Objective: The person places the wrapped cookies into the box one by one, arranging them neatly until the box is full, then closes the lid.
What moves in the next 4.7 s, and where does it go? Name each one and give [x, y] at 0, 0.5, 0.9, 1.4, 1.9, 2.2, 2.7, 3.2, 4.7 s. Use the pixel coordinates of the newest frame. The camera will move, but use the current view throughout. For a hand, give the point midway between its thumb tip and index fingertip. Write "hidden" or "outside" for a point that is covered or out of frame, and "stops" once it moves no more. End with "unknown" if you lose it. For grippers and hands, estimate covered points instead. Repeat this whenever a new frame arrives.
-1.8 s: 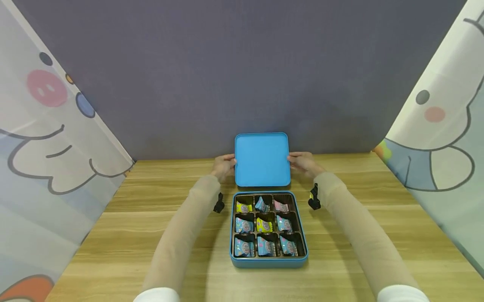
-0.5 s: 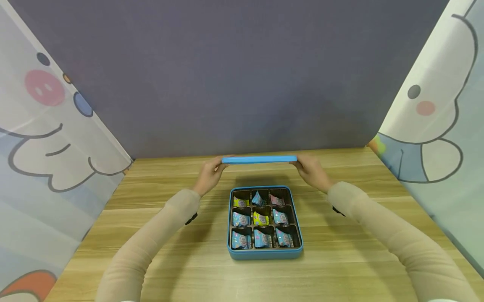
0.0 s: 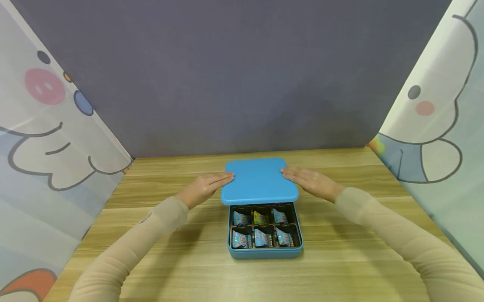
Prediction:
blue square tin lid: [259, 180] [260, 191] [260, 200] [262, 206] [264, 212] stops
left hand: [225, 181] [227, 197] [227, 203] [229, 210] [230, 215] [231, 218] [232, 219] [232, 220] [235, 187]
right hand: [292, 177] [291, 188] [290, 201] [292, 206] [293, 216] [294, 217] [294, 219] [295, 219] [287, 185]

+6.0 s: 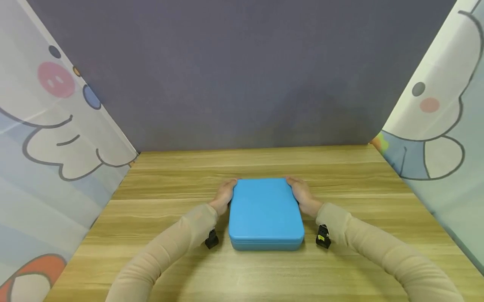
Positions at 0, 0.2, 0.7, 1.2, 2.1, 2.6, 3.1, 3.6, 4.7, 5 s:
left hand: [237, 181] [237, 182] [237, 183] [240, 178] [237, 185] [236, 211] [236, 212] [237, 209] [236, 182] [239, 178]
right hand: [288, 180] [288, 180] [285, 181] [289, 178] [288, 175] [289, 177] [294, 201] [296, 203] [290, 186] unknown

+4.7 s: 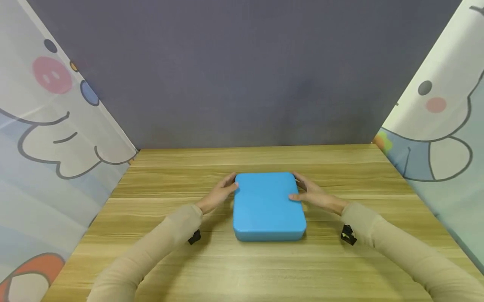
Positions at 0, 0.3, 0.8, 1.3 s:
left hand: [236, 182] [240, 178] [240, 179] [238, 195]

